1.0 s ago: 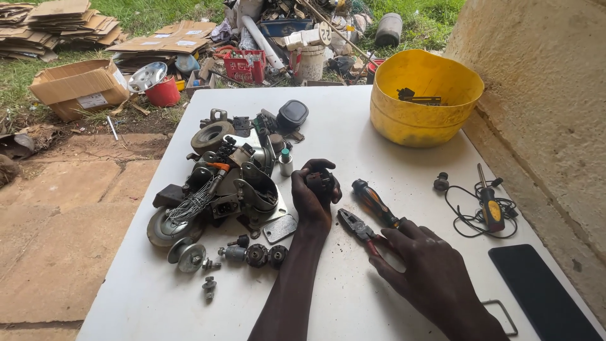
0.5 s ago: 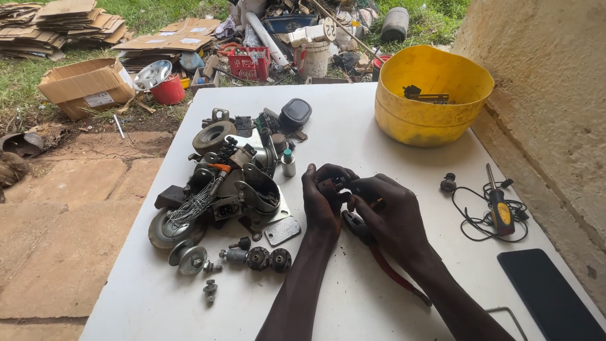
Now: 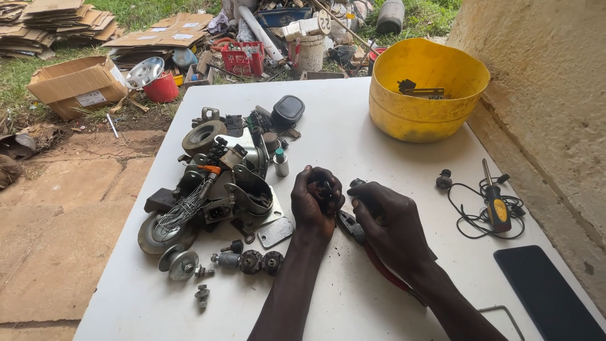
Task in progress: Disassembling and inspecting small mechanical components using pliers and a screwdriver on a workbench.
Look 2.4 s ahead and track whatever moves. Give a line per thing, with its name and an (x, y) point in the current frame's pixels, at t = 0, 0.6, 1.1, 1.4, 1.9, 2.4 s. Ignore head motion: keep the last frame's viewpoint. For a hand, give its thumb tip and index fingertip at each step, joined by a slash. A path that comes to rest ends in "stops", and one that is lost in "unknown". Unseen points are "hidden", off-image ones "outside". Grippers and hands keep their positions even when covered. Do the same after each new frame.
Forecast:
small black mechanical component: (323, 193) (343, 191) (342, 178) (369, 142) (344, 173) (326, 172)
left hand: (310, 165)/(333, 179) (320, 161)/(349, 164) (326, 160)/(346, 152) (331, 160)/(343, 148) (339, 163)/(353, 157) (337, 183)/(336, 158)
right hand: (357, 201)/(347, 192) (343, 212)/(340, 183) (336, 194)/(327, 169) (365, 152)/(365, 129) (347, 192)/(340, 176) (371, 256)/(371, 240)

